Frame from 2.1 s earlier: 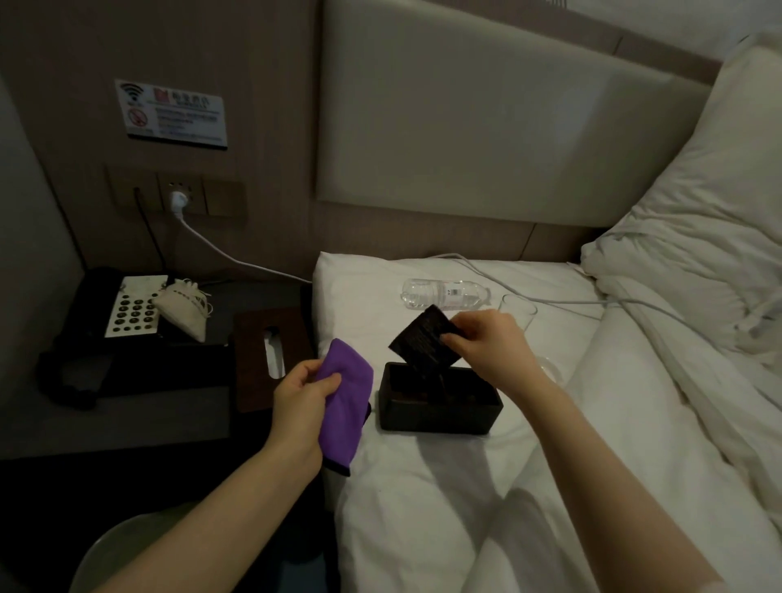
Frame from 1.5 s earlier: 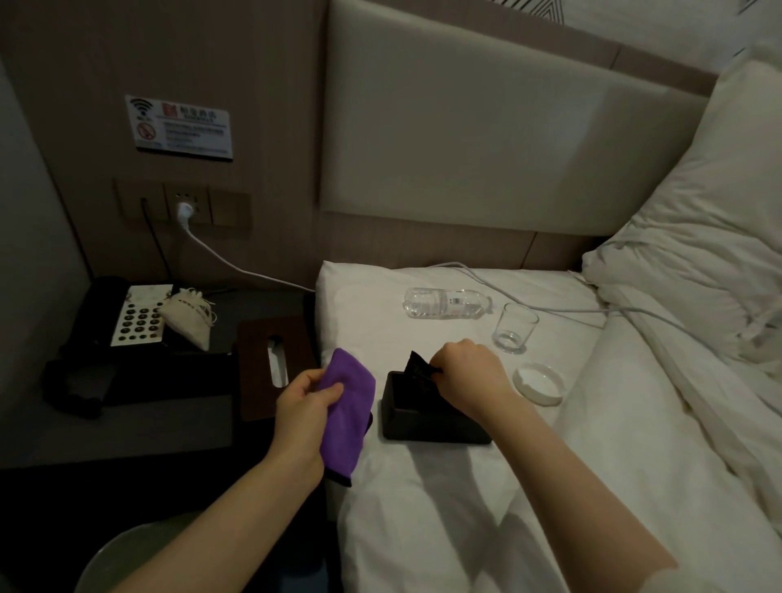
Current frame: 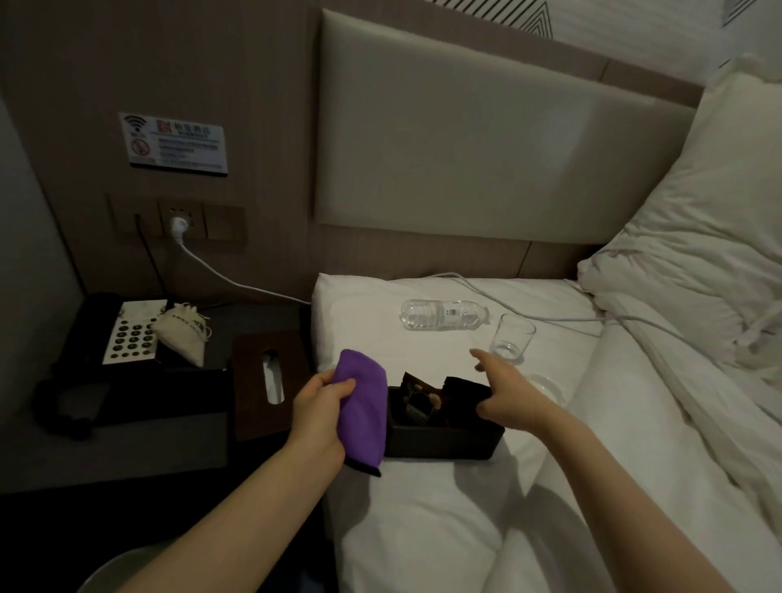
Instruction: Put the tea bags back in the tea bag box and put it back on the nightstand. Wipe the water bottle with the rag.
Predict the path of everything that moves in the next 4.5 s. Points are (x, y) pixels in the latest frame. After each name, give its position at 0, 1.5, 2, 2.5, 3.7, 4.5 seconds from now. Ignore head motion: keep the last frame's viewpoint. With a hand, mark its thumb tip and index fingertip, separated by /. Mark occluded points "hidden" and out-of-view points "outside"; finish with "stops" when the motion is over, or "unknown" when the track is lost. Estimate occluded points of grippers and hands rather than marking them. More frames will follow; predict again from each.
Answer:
black tea bag packets: (463, 399) (304, 296) (277, 267) (282, 290) hidden (280, 290)
black tea bag box: (440, 430) (272, 322) (251, 284) (261, 306) stops
purple rag with black trim: (362, 410) (215, 325) (214, 285) (227, 304) (301, 274) (391, 360)
left hand: (355, 385)/(354, 374) (219, 312)/(219, 303) (219, 276)/(217, 273) (228, 298)/(227, 295) (291, 274)/(300, 261) (382, 361)/(385, 343)
right hand: (482, 411)/(472, 350) (322, 332)/(315, 295) (286, 293)/(286, 265) (288, 312)/(290, 287) (366, 304)/(372, 276) (413, 303)/(425, 288)

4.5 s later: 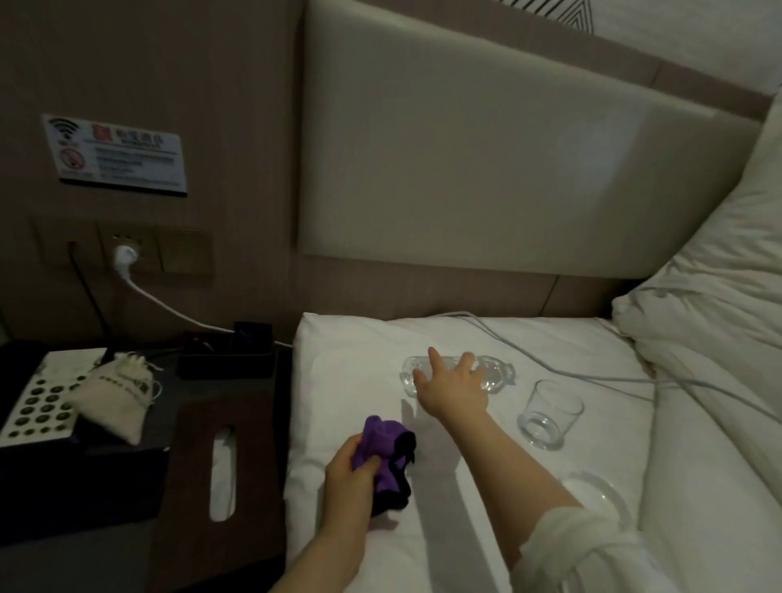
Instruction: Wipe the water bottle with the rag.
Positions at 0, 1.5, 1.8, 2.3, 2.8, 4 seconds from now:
purple rag with black trim: (387, 460) (386, 464) (379, 467) outside outside outside
clear plastic water bottle: (458, 374) (451, 405) (449, 451) (436, 494) (370, 571) outside
left hand: (375, 458)/(379, 435) (379, 460)/(381, 439) (373, 461)/(376, 441) (306, 517)/(334, 546) outside outside
right hand: (419, 367)/(434, 345) (431, 448)/(423, 417) (433, 509)/(446, 403) (409, 572)/(446, 481) outside/(362, 577) outside

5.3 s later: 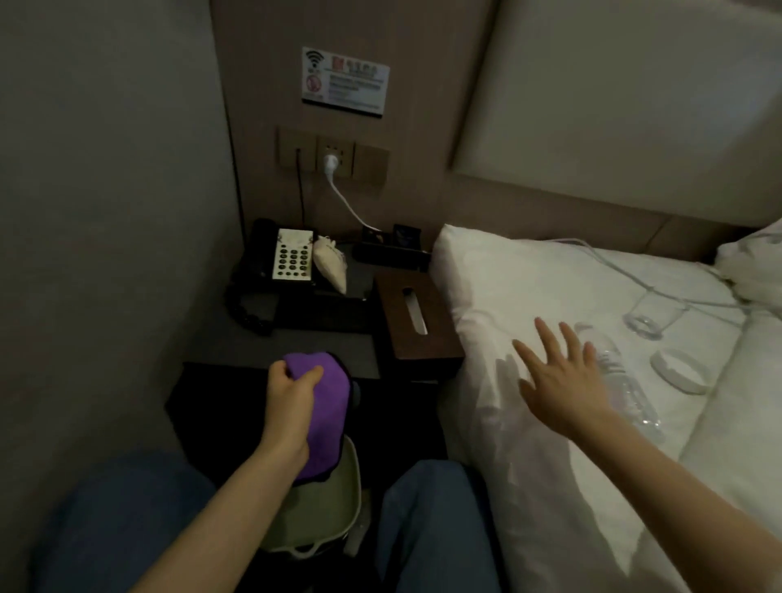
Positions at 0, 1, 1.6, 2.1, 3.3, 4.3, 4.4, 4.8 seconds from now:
purple rag with black trim: (323, 412) (299, 463) (305, 481) (304, 475) (303, 473) (311, 466) stops
left hand: (318, 366)/(307, 359) (290, 489)/(296, 449) (291, 487)/(279, 474) (303, 473)/(301, 468) (280, 478)/(287, 460) (302, 472)/(311, 463) (307, 469)/(316, 471) (271, 461)/(282, 444)
right hand: (518, 376)/(516, 334) (314, 485)/(314, 455) (296, 534)/(301, 504) (316, 488)/(313, 480) (315, 470)/(303, 461) (314, 432)/(281, 454) (305, 436)/(282, 457) (305, 446)/(297, 453)

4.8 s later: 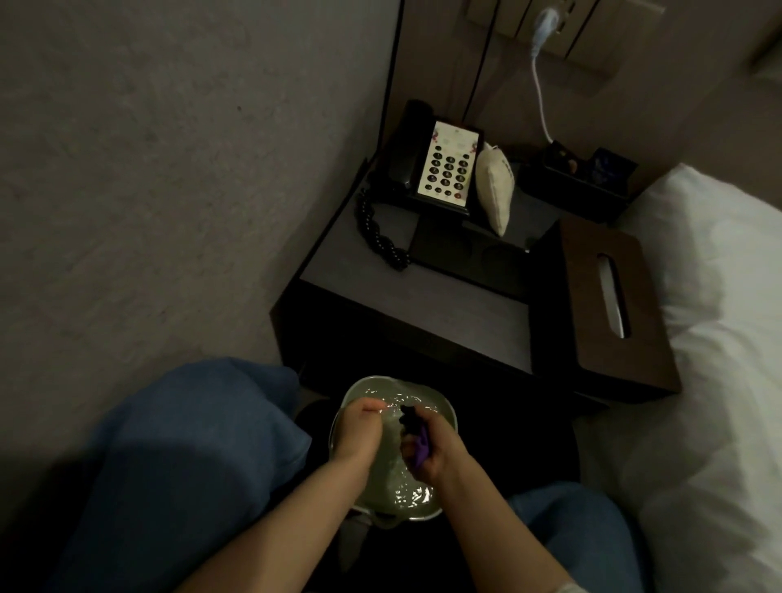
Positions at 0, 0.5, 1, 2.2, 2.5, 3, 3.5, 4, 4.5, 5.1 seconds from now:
purple rag with black trim: (418, 439) (407, 455) (413, 426) (415, 409) (410, 415) (401, 427) (447, 355) (538, 284) (578, 329) (683, 267)
left hand: (374, 419)/(390, 405) (380, 422)/(390, 415) (404, 431)/(413, 409) (379, 388)/(393, 378) (376, 401)/(393, 395) (404, 422)/(407, 410) (453, 350)/(454, 349) (576, 190)/(588, 171) (691, 220)/(655, 241) outside/(774, 33)
right hand: (411, 410)/(403, 418) (408, 412)/(396, 426) (425, 406)/(404, 413) (400, 404)/(399, 416) (406, 436)/(409, 437) (412, 414)/(406, 395) (468, 363)/(439, 347) (613, 426)/(584, 321) (615, 319)/(606, 308) outside

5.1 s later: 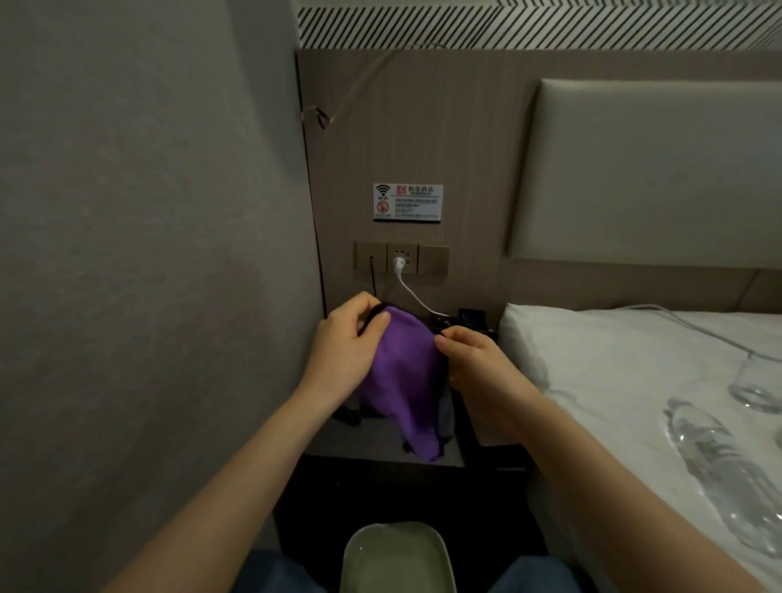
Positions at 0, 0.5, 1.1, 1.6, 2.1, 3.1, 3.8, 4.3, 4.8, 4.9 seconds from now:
purple rag with black trim: (404, 377) (424, 414) (403, 383) (439, 352) (449, 360) (525, 379) (521, 301) (484, 331) (407, 324) (412, 337)
clear plastic water bottle: (729, 477) (729, 477) (729, 477) (729, 477) (729, 477) (716, 438) (571, 403) (482, 385) (447, 391) (442, 387)
left hand: (386, 310)/(389, 322) (382, 326)/(390, 334) (338, 350)/(354, 354) (358, 323)/(370, 309) (391, 340)/(381, 318) (517, 321)/(524, 312) (514, 258)/(523, 233) (495, 304)/(452, 287) (429, 306)/(424, 311) (439, 319)/(426, 325)
right hand: (426, 337)/(424, 349) (419, 362)/(403, 361) (467, 351)/(452, 341) (530, 306)/(510, 317) (525, 349)/(521, 328) (713, 472)/(731, 428) (562, 411)/(575, 387) (458, 409)/(492, 331) (438, 427)/(442, 352) (430, 412)/(448, 325)

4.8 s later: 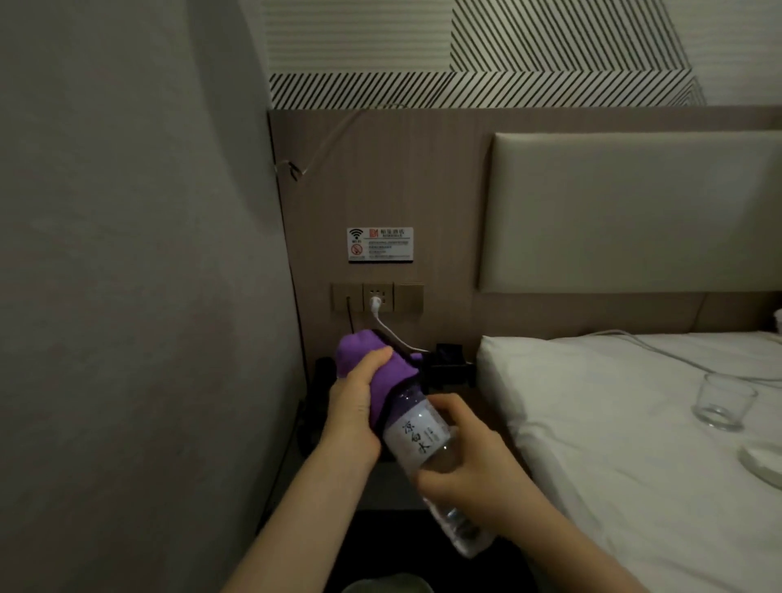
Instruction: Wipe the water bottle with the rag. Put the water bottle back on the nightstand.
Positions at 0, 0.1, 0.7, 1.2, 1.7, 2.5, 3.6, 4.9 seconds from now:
purple rag with black trim: (379, 373) (384, 386) (357, 375) (374, 410) (428, 449) (411, 419) (389, 380) hidden
clear plastic water bottle: (419, 440) (414, 436) (379, 409) (375, 436) (418, 472) (462, 399) (430, 324) (447, 351)
left hand: (398, 355)/(395, 358) (408, 367)/(398, 372) (373, 356)/(367, 364) (397, 408)/(405, 414) (426, 409)/(439, 409) (432, 419)/(386, 377) (397, 380)/(394, 377) unknown
right hand: (411, 479)/(413, 400) (405, 462)/(418, 373) (398, 460)/(412, 408) (437, 375)/(437, 366) (449, 355)/(414, 388) (524, 352)/(498, 358) (443, 285)/(446, 283) (442, 340)/(445, 340)

